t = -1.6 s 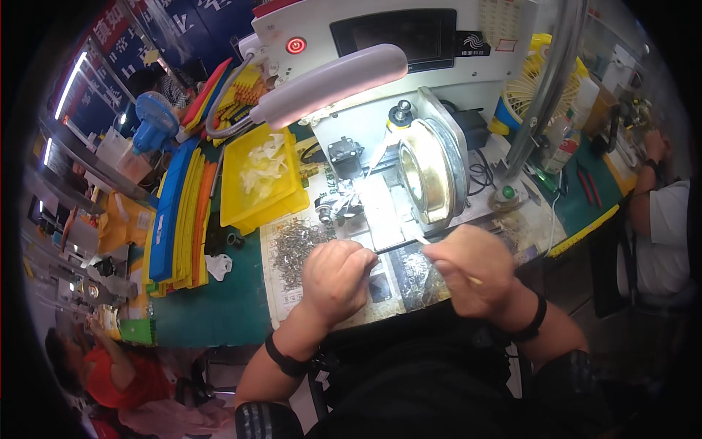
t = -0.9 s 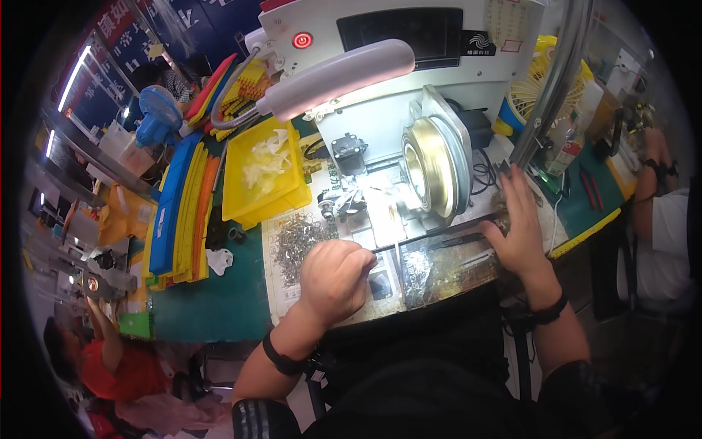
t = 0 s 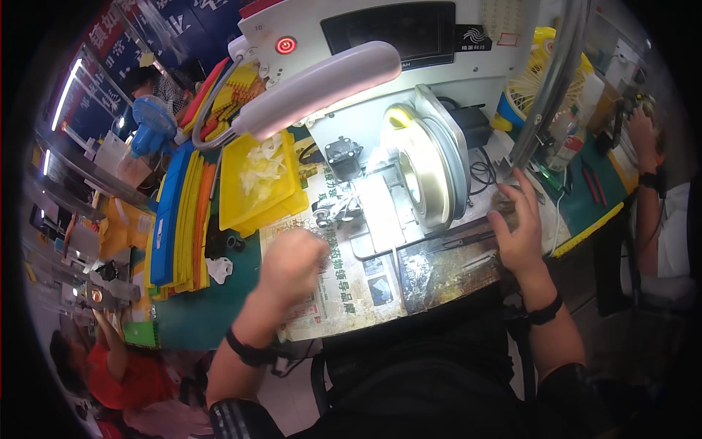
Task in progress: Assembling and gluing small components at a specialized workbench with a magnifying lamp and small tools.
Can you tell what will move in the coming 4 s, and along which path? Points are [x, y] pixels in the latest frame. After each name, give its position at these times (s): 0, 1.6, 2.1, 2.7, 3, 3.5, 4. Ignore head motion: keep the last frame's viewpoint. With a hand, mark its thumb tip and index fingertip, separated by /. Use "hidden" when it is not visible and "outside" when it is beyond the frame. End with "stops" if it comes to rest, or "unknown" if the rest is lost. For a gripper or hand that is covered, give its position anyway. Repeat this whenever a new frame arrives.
left hand: [309, 244]/[312, 244] [304, 243]/[298, 237] [305, 244]/[301, 240] [309, 242]/[305, 239] [308, 243]/[303, 239] [307, 242]/[301, 241] [314, 215]/[328, 201]
right hand: [493, 213]/[503, 188] [531, 173]/[538, 137] [502, 199]/[520, 156] [495, 216]/[497, 209] [493, 216]/[493, 212] [495, 215]/[495, 212] [474, 254]/[476, 240]

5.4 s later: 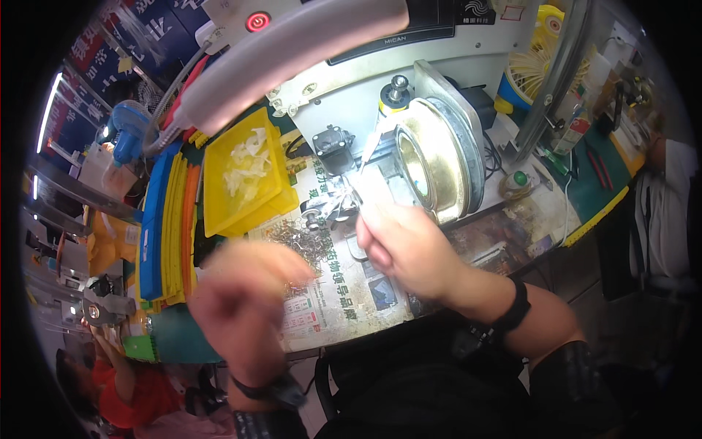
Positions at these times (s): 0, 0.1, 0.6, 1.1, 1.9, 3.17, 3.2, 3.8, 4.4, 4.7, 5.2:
white glue bottle with green nozzle: [589, 61] [589, 61] [589, 61] [589, 61] [589, 61] [589, 61] [589, 61] [579, 162] [493, 193] [528, 172] [645, 85]
metal tweezers: [360, 204] [388, 248] [406, 263] [352, 195] [477, 241] stops
small thread-wrapped metal ring guide: hidden hidden hidden [324, 221] [388, 251] [369, 247] [374, 244] [400, 246] [398, 246] [396, 244] [378, 249]
left hand: [271, 288]/[275, 284] [232, 182]/[238, 181] [296, 215]/[286, 204] [322, 227]/[317, 232] [380, 251]/[372, 248] [368, 249]/[361, 247] [370, 248]/[362, 247] [388, 245]/[378, 246] [394, 249]/[382, 247] [391, 247]/[379, 245] [373, 251]/[363, 252]
right hand: [368, 213]/[364, 249] [395, 260]/[394, 276] [395, 286]/[398, 262] [360, 181]/[353, 191] [414, 256]/[413, 259] [563, 151]/[559, 139] [582, 118]/[578, 109] [602, 163]/[592, 121] [481, 220]/[485, 169] [547, 195]/[531, 145] [644, 81]/[638, 75]

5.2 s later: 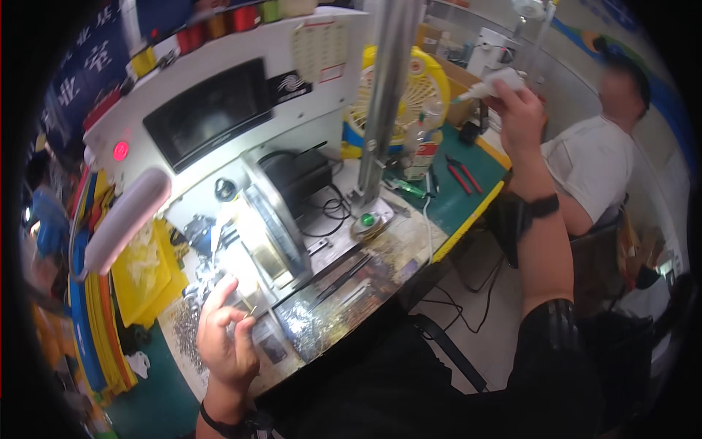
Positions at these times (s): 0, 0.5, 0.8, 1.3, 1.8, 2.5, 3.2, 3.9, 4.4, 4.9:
white glue bottle with green nozzle: [499, 85] [440, 94] [440, 94] [440, 94] [440, 94] [440, 94] [440, 94] [440, 94] [440, 94] [445, 80]
slim dark utility knife: [344, 275] [344, 275] [344, 275] [343, 264] [310, 284] [283, 283] [301, 282] [363, 260] [355, 277] [355, 277]
small thread-wrapped metal ring guide: [252, 312] [255, 305] [249, 311] [247, 311] [266, 308] [267, 310] [268, 308] [273, 307] [257, 313] [258, 306]
left hand: [248, 314]/[242, 317] [249, 310]/[242, 312] [245, 316]/[237, 320] [239, 313]/[235, 320] [261, 311]/[254, 312] [267, 316]/[256, 314] [268, 312]/[254, 313] [271, 313]/[257, 311] [252, 315]/[245, 316] [255, 309]/[247, 311]
right hand: [499, 81]/[493, 78] [437, 140]/[434, 130] [369, 272]/[368, 259] [341, 275]/[342, 271] [326, 297]/[315, 270] [281, 296]/[282, 278] [302, 283]/[300, 271] [376, 241]/[364, 237] [440, 132]/[445, 122] [433, 93]/[440, 83]

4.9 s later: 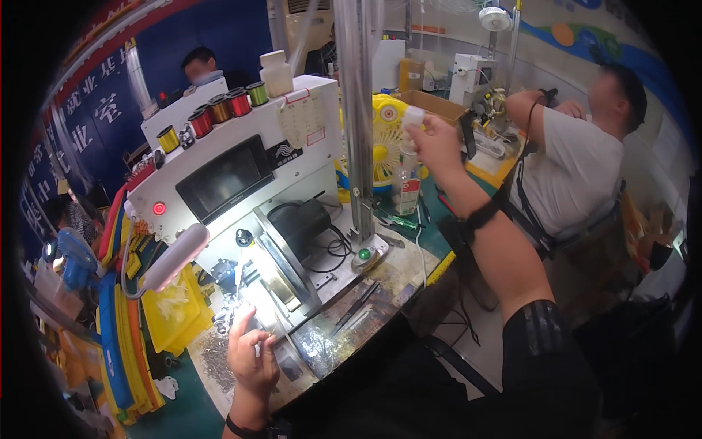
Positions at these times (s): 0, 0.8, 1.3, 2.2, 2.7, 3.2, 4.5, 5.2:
white glue bottle with green nozzle: [412, 121] [420, 134] [426, 140] [423, 104] [396, 144] [396, 144] [413, 116] [133, 83]
left hand: [271, 335]/[264, 337] [268, 335]/[262, 336] [268, 335]/[262, 336] [268, 335]/[262, 336] [276, 333]/[267, 333] [263, 322]/[259, 327] [344, 324]/[343, 320] [350, 317]/[349, 312]
right hand: [405, 134]/[412, 123] [409, 168]/[425, 135] [410, 169]/[429, 137] [407, 110]/[428, 113] [357, 230]/[353, 215] [327, 251]/[331, 247] [400, 132]/[411, 122] [141, 138]/[95, 53]

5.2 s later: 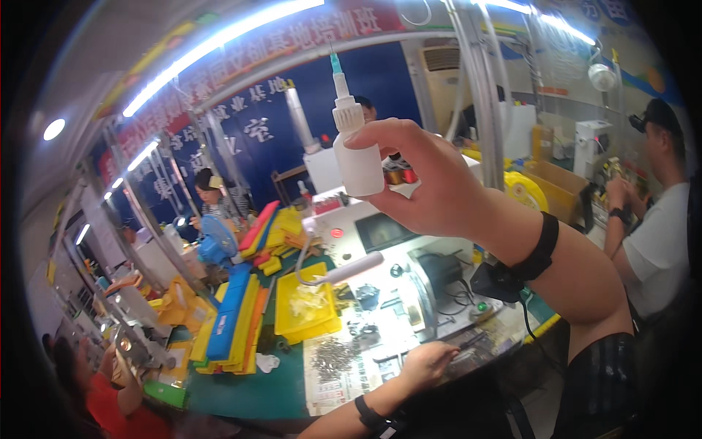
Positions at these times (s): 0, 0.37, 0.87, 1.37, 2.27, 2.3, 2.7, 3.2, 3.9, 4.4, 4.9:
white glue bottle with green nozzle: [358, 157] [302, 155] [572, 172] [638, 211] [595, 218] [594, 218] [589, 222] [577, 197] [531, 201] [532, 211] [532, 211]
left hand: [454, 353]/[455, 349] [456, 352]/[456, 349] [450, 355]/[451, 352] [444, 356]/[444, 354] [444, 352]/[446, 351] [444, 352]/[446, 351] [445, 354]/[446, 352] [449, 354]/[449, 353] [448, 359]/[448, 356] [449, 361]/[450, 359] [429, 355]/[435, 359]
right hand: [366, 194]/[353, 145] [318, 190]/[297, 146] [556, 204]/[577, 158] [625, 238]/[644, 201] [586, 243]/[602, 210] [586, 244]/[602, 210] [580, 250]/[596, 216] [568, 203]/[571, 196] [525, 201]/[532, 204] [506, 282]/[493, 271] [506, 262]/[502, 248]

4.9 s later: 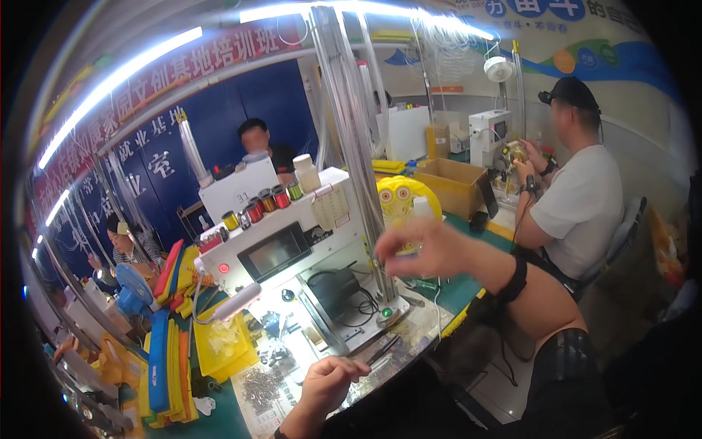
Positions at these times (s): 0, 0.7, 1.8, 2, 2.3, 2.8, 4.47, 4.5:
small thread-wrapped metal ring guide: hidden hidden [329, 402] [330, 393] [333, 388] [335, 389] [355, 382] [354, 383]
left hand: [342, 370]/[350, 374] [284, 385]/[296, 387] [306, 368]/[349, 365] [303, 373]/[341, 364] [330, 395]/[322, 386] [330, 392]/[324, 391] [344, 392]/[334, 389] [345, 392]/[334, 389]
right hand: [390, 270]/[384, 257] [331, 83]/[328, 90] [351, 393]/[332, 390] [343, 390]/[337, 386] [344, 386]/[343, 383] [345, 387]/[343, 384] [360, 376]/[366, 379] [360, 376]/[366, 379]

